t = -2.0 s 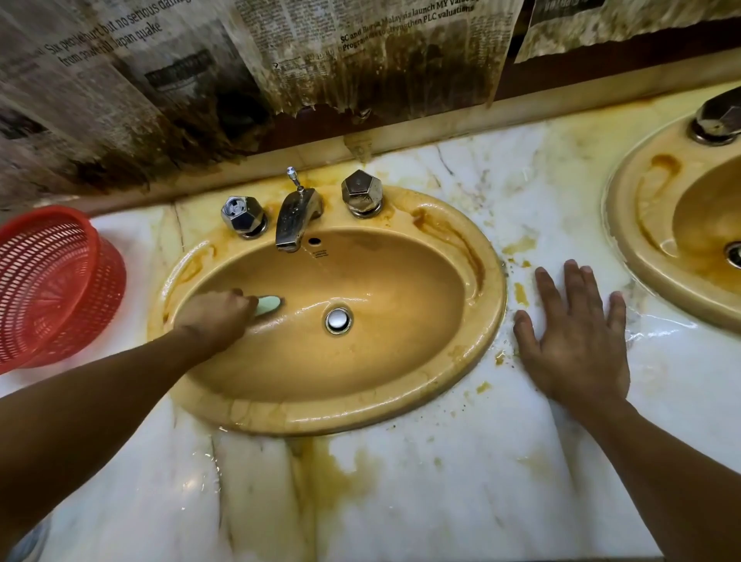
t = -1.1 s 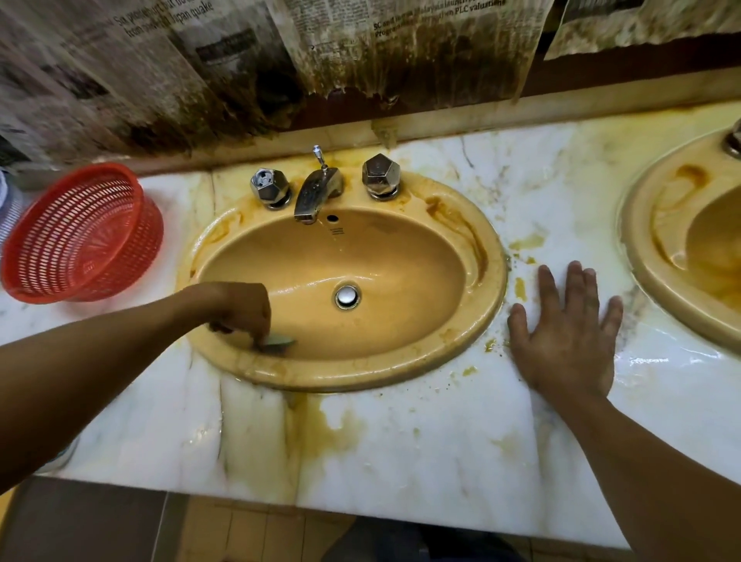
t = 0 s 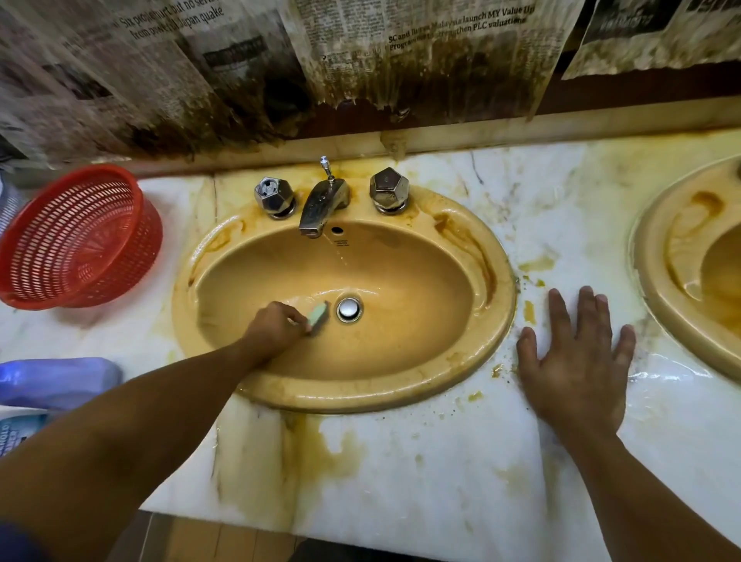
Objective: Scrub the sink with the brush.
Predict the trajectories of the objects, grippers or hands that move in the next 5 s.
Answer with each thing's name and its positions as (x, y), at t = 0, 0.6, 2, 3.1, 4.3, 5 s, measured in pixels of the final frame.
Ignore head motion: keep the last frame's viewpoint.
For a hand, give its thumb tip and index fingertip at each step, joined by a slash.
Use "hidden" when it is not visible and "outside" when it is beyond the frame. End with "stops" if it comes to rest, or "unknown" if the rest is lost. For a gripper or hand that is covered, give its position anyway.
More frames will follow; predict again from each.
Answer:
pale green scrub brush: (314, 317) (337, 326) (420, 321) (218, 307) (222, 331) (267, 360)
left hand: (305, 325)/(306, 327) (328, 333)/(319, 332) (407, 328)/(405, 333) (217, 309)/(191, 302) (227, 332)/(203, 322) (253, 354)/(244, 356)

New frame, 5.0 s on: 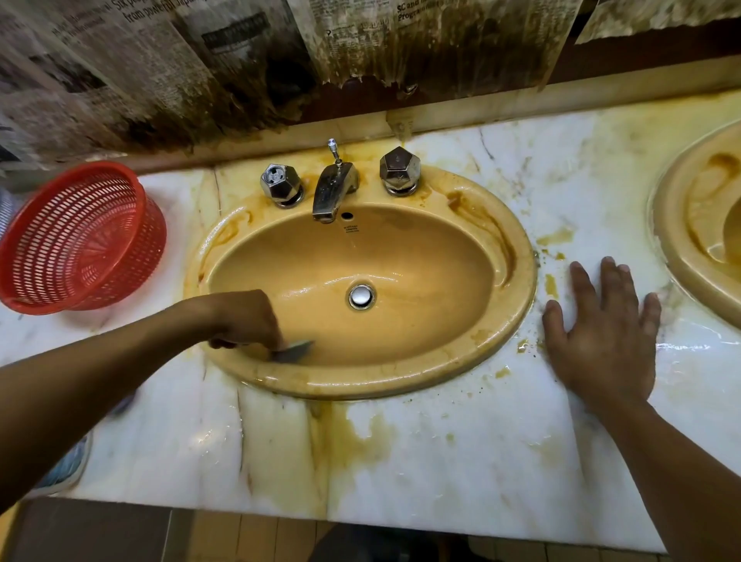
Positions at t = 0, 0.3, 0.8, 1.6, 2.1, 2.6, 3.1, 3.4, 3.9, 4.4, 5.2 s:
pale green scrub brush: (287, 350) (243, 284) (276, 310) (306, 296) (280, 249) (281, 252) (299, 210) (303, 242) (294, 266) (253, 273) (322, 261)
left hand: (272, 345)/(263, 348) (222, 291)/(217, 292) (263, 309)/(262, 304) (296, 301)/(294, 300) (257, 255)/(276, 238) (273, 254)/(275, 245) (290, 210)/(287, 202) (284, 237)/(286, 229) (284, 262)/(283, 260) (236, 263)/(231, 263) (312, 267)/(306, 259)

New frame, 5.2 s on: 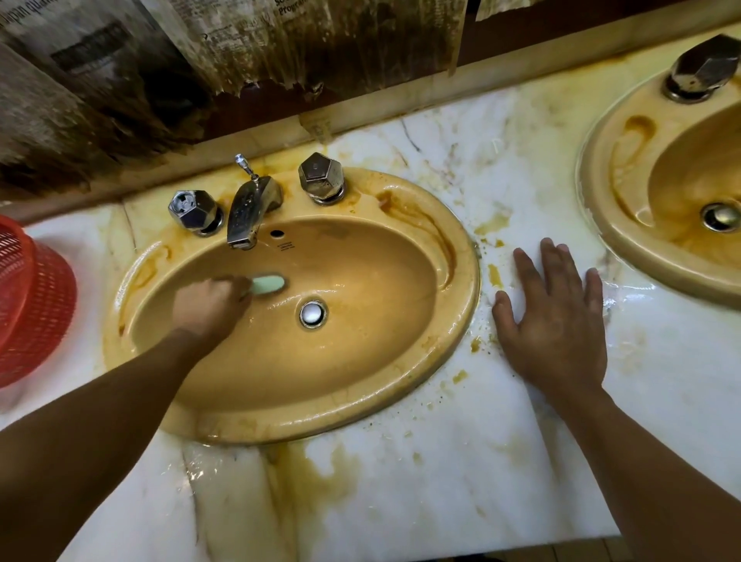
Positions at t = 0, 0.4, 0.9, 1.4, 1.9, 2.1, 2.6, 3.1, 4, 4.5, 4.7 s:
pale green scrub brush: (261, 285) (291, 308) (264, 232) (269, 247) (275, 293) (275, 309) (288, 307) (257, 230) (223, 215) (224, 192) (251, 179)
left hand: (249, 294)/(243, 286) (289, 318)/(279, 309) (235, 247)/(226, 246) (252, 255)/(242, 250) (272, 303)/(262, 291) (259, 307)/(255, 297) (295, 344)/(257, 326) (210, 352)/(159, 289) (133, 391)/(119, 354) (122, 387)/(112, 349) (122, 387)/(113, 349)
right hand: (508, 291)/(533, 248) (508, 291)/(533, 248) (508, 290)/(533, 249) (507, 291)/(534, 249) (509, 293)/(533, 251) (505, 295)/(527, 252) (380, 299)/(382, 318) (256, 226)/(252, 244) (221, 197)/(235, 200) (229, 185)/(237, 184) (253, 166)/(263, 167)

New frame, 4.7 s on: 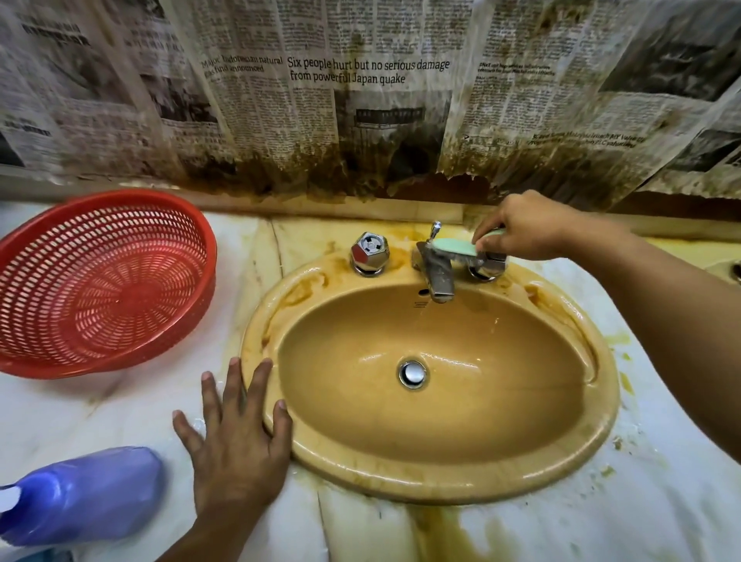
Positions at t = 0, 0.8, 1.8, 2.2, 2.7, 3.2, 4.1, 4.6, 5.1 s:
pale green scrub brush: (463, 247) (453, 289) (437, 246) (433, 244) (459, 246) (462, 246) (452, 284) (478, 293) (477, 305)
left hand: (277, 404)/(261, 360) (272, 399)/(260, 356) (268, 398)/(258, 354) (269, 395)/(258, 353) (267, 393)/(257, 350) (266, 391)/(256, 348) stops
right hand: (478, 239)/(475, 241) (470, 282)/(458, 280) (450, 245)/(444, 241) (447, 240)/(440, 235) (474, 244)/(467, 240) (474, 244)/(470, 242) (472, 273)/(457, 266) (499, 300)/(485, 281) (496, 322)/(486, 299)

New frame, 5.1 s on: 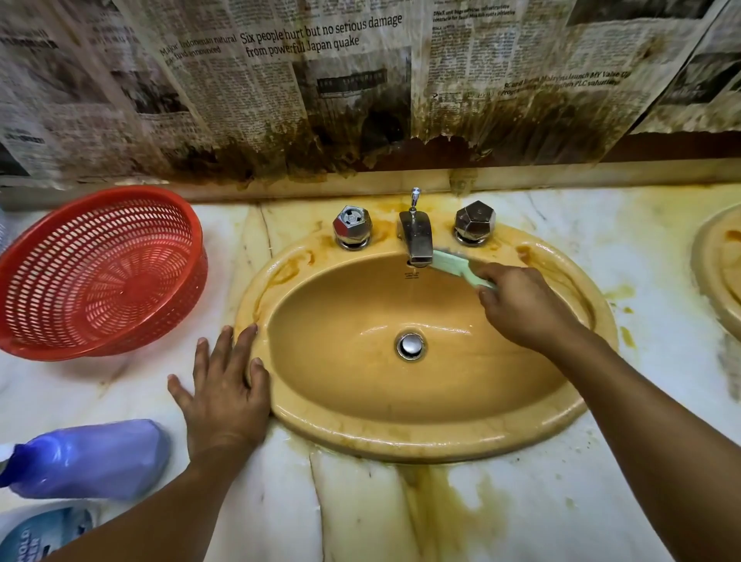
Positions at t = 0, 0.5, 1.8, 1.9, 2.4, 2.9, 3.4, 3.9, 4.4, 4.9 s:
pale green scrub brush: (461, 268) (443, 254) (463, 254) (452, 253) (457, 253) (441, 278) (422, 283) (418, 280) (446, 238) (449, 242)
right hand: (480, 282)/(470, 261) (457, 263)/(455, 253) (490, 268)/(491, 260) (475, 271)/(478, 265) (476, 276)/(483, 272) (450, 282)/(446, 288) (420, 289)/(426, 299) (421, 286)/(431, 297) (455, 238)/(450, 229) (465, 250)/(459, 251)

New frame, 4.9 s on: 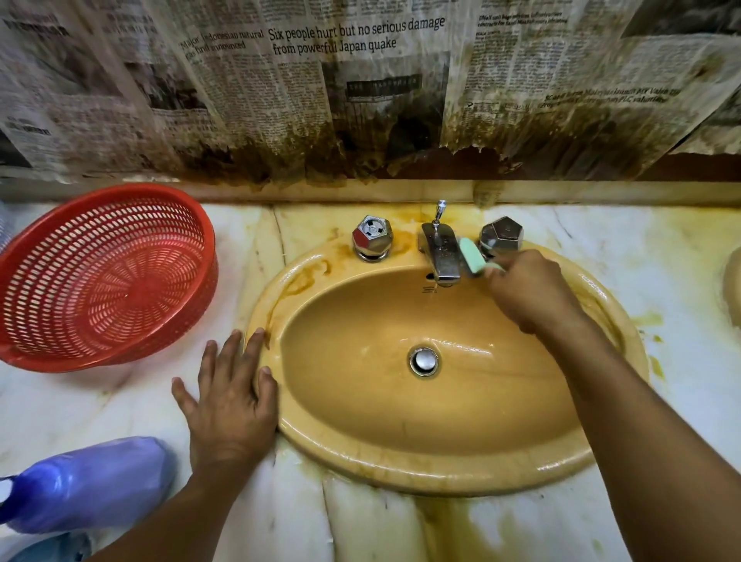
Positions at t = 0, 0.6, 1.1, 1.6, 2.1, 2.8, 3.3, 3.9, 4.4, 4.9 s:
pale green scrub brush: (476, 260) (476, 256) (464, 226) (468, 295) (401, 266) (393, 219) (397, 230) (391, 236) (398, 228) (399, 249)
right hand: (493, 269)/(485, 270) (492, 268)/(489, 267) (478, 234)/(478, 237) (481, 303)/(468, 293) (408, 285)/(410, 274) (389, 242)/(402, 234) (400, 255)/(402, 256) (399, 260)/(393, 265) (391, 256)/(399, 256) (402, 275)/(399, 275)

